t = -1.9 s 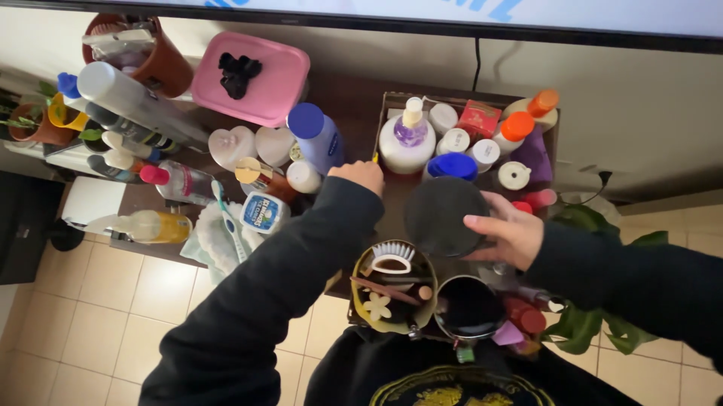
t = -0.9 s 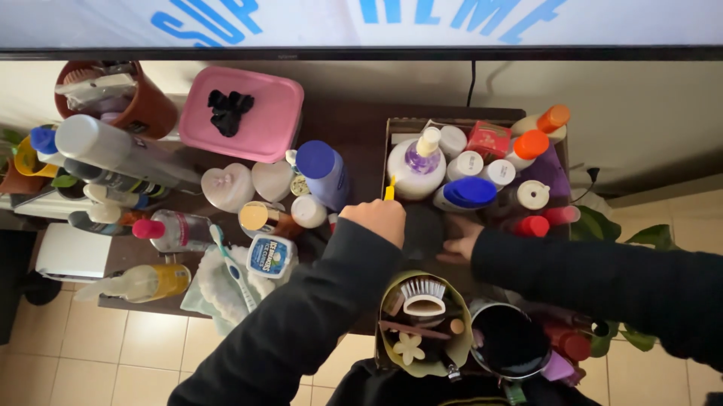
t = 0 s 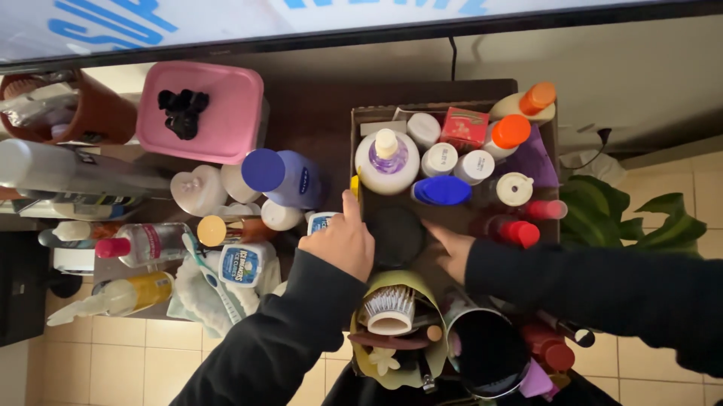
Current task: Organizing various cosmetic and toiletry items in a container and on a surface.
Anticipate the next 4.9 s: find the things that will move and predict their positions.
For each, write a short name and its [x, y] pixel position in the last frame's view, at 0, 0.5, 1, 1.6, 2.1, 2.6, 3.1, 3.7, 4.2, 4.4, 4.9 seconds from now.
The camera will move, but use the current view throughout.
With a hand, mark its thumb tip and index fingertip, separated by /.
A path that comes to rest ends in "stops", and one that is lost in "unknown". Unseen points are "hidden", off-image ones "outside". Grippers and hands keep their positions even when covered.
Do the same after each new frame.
yellow flat packets: [355, 185] [339, 213] [318, 248] stops
purple spray bottle: [386, 153] [386, 153] [387, 153] [388, 153] [329, 162] [348, 244] [342, 252] [327, 264] [335, 261] stops
white round jar: [386, 167] [386, 167] [386, 167] [386, 167] [386, 167] [372, 177] [369, 178] [386, 227] [439, 281] [443, 271] [444, 272]
left hand: [362, 230]/[343, 192] [392, 232]/[345, 174] [398, 186]/[383, 125] [395, 189]/[385, 127] [360, 189]/[335, 145] [355, 280]/[346, 239] [359, 265]/[338, 243] [343, 271]/[330, 250] [351, 269]/[339, 248] [354, 268]/[342, 248] [355, 271]/[343, 252]
right hand: [442, 259]/[424, 218] [458, 208]/[426, 178] [458, 224]/[437, 189] [450, 225]/[436, 183] [425, 176]/[419, 146] [408, 198]/[346, 154] [400, 196]/[345, 151] [429, 251]/[354, 180] [459, 277]/[410, 260] [465, 279]/[419, 242] [473, 285]/[420, 248]

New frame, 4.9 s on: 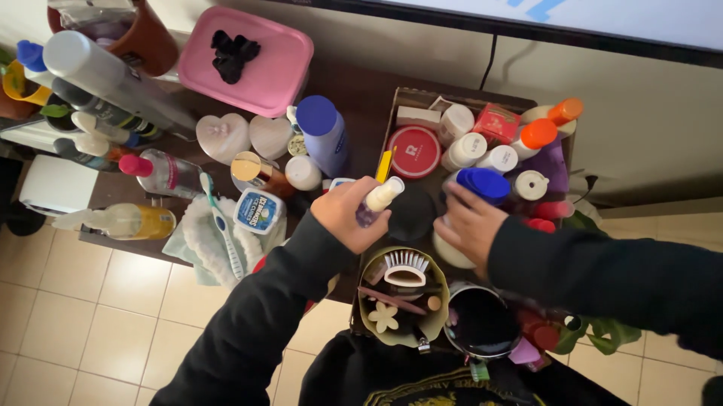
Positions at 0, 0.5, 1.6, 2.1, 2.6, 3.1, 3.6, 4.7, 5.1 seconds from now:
black round jar: [411, 215] [411, 215] [396, 221] [399, 224] [412, 212] hidden hidden hidden hidden
yellow flat packets: [384, 167] [384, 167] [384, 167] [384, 167] [384, 167] [384, 167] [384, 167] [440, 157] [460, 169]
purple spray bottle: [377, 202] [378, 212] [379, 207] [378, 211] [376, 210] [374, 205] [368, 211] [264, 211] [221, 286]
white round jar: [458, 240] [412, 162] [418, 141] [418, 141] [407, 147] [403, 209] [407, 210] [403, 216] [403, 216]
left hand: [387, 213]/[382, 194] [386, 221]/[380, 201] [372, 210]/[371, 197] [369, 208]/[364, 200] [363, 203]/[360, 195] [370, 201]/[362, 193] [366, 202]/[357, 193] [320, 212]/[304, 197] [250, 274]/[238, 256]
right hand: [478, 260]/[438, 218] [432, 185]/[406, 127] [406, 213]/[401, 193] [414, 219]/[416, 199] [413, 173]/[402, 109] [403, 216]/[402, 179] [388, 186]/[421, 169] [463, 150]/[470, 118] [480, 155]/[476, 128]

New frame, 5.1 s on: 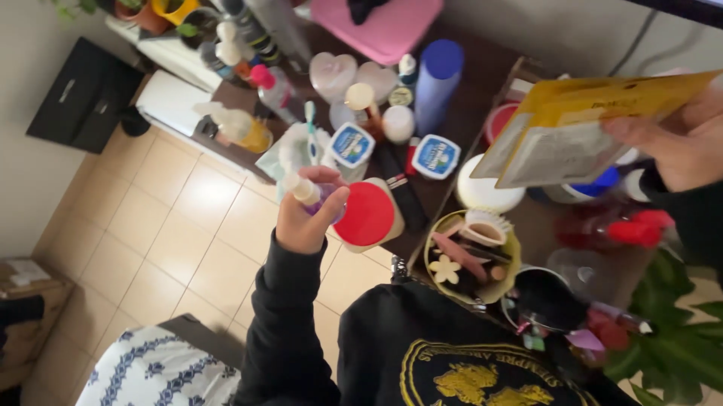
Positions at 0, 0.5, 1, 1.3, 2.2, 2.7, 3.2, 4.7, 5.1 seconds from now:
yellow flat packets: [587, 130] [366, 158] [431, 170] [448, 184] [461, 151] [468, 168] [464, 181] stops
purple spray bottle: [315, 197] [306, 231] [397, 261] [413, 248] [447, 167] [594, 206] [628, 266] [651, 277] [645, 269]
left hand: [342, 194]/[335, 177] [326, 234]/[335, 195] [415, 255]/[416, 201] [430, 257]/[434, 215] [459, 183]/[453, 154] [507, 185]/[514, 138] [532, 193]/[513, 185] [531, 172]/[516, 169] [514, 127]/[512, 131]
right hand: [609, 123]/[612, 97] [384, 153]/[368, 139] [453, 149]/[431, 149] [472, 160]/[452, 165] [477, 187]/[445, 139] [598, 227]/[594, 212] [648, 307]/[625, 283] [650, 320]/[626, 262] [663, 273]/[647, 230]

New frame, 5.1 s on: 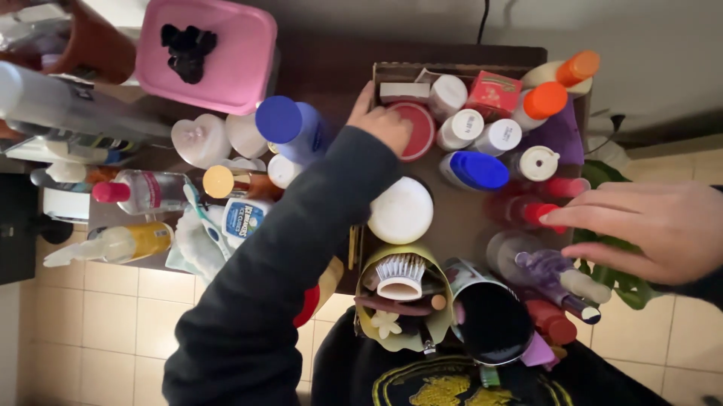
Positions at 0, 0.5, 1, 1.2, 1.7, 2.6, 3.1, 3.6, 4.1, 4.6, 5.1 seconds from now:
small white box: [404, 91] [404, 91] [404, 91] [404, 91] [404, 91] [414, 86] [411, 88] [412, 84] [402, 79] [369, 73] [337, 96]
small white-capped bottle: [447, 95] [447, 95] [447, 95] [447, 95] [447, 95] [447, 95] [447, 95] [447, 95] [436, 95] [410, 82] [401, 80]
left hand: [398, 130]/[400, 132] [417, 128]/[423, 121] [416, 130]/[423, 121] [416, 132]/[425, 122] [428, 130]/[427, 125] [405, 83]/[400, 83] [403, 83]/[396, 86] [399, 82]/[392, 85] [387, 83]/[387, 80] [351, 105]/[349, 77] [326, 138]/[315, 127]
right hand: [579, 258]/[551, 218] [568, 248]/[543, 215] [574, 246]/[550, 214] [579, 241]/[552, 211] [557, 223]/[537, 199] [513, 188]/[494, 164] [498, 153]/[479, 131] [492, 180]/[477, 152] [440, 103]/[462, 79] [420, 63]/[425, 56] [392, 78]/[389, 74]

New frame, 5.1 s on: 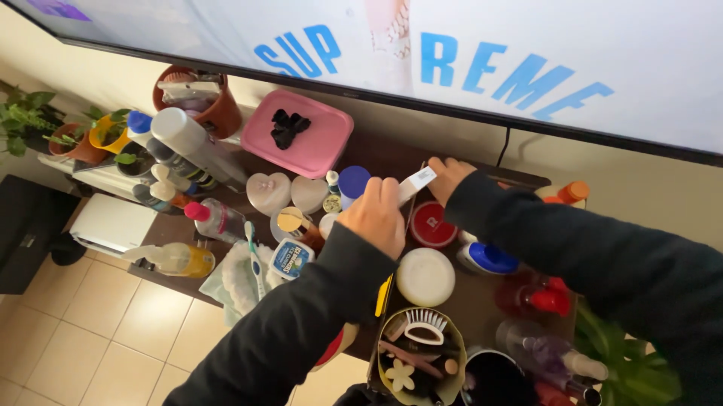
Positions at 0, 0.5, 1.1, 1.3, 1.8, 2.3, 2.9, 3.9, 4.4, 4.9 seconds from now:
small white box: [415, 184] [396, 217] [395, 223] [402, 219] [419, 223] [421, 224] [425, 228] [434, 227] [445, 224] [490, 199]
small white-capped bottle: [445, 186] [438, 182] [429, 187] stops
red carton: [509, 207] [509, 207] [509, 207] [509, 207] [491, 209] [470, 198] [460, 197] [458, 194] [451, 196] [464, 181]
left hand: [395, 210]/[392, 201] [382, 235]/[373, 229] [382, 242]/[375, 235] [382, 239]/[378, 221] [397, 239]/[396, 227] [402, 238]/[400, 228] [406, 242]/[404, 232] [414, 239]/[414, 230] [422, 237]/[425, 223] [467, 208]/[473, 194]
right hand: [436, 184]/[434, 181] [442, 183]/[430, 162] [444, 184]/[428, 174] [496, 182]/[479, 173] [503, 219]/[482, 195] [477, 196]/[467, 175] [463, 201]/[455, 175] [472, 195]/[452, 169] [467, 179]/[442, 174] [515, 205]/[483, 175]

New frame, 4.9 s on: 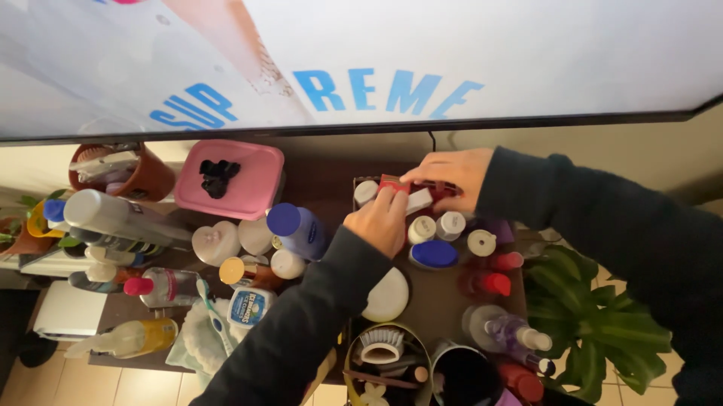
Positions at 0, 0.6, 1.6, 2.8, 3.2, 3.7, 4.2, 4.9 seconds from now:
yellow flat packets: [337, 331] [337, 331] [337, 331] [337, 321] [336, 320] [340, 320] [340, 320] [337, 300]
small white box: [416, 202] [458, 173] [477, 182] [380, 248] stops
left hand: [399, 215]/[400, 201] [408, 188]/[418, 166] [379, 209]/[383, 187] [331, 324]/[327, 308] [334, 332]/[332, 314] [318, 358]/[315, 332] [310, 374]/[306, 347] [345, 329]/[334, 328]
right hand: [440, 202]/[403, 180] [477, 173]/[476, 161] [501, 186]/[511, 169] [393, 235]/[395, 224] [402, 236]/[393, 227] [426, 239]/[406, 218] [507, 263]/[491, 250] [481, 272]/[470, 256]

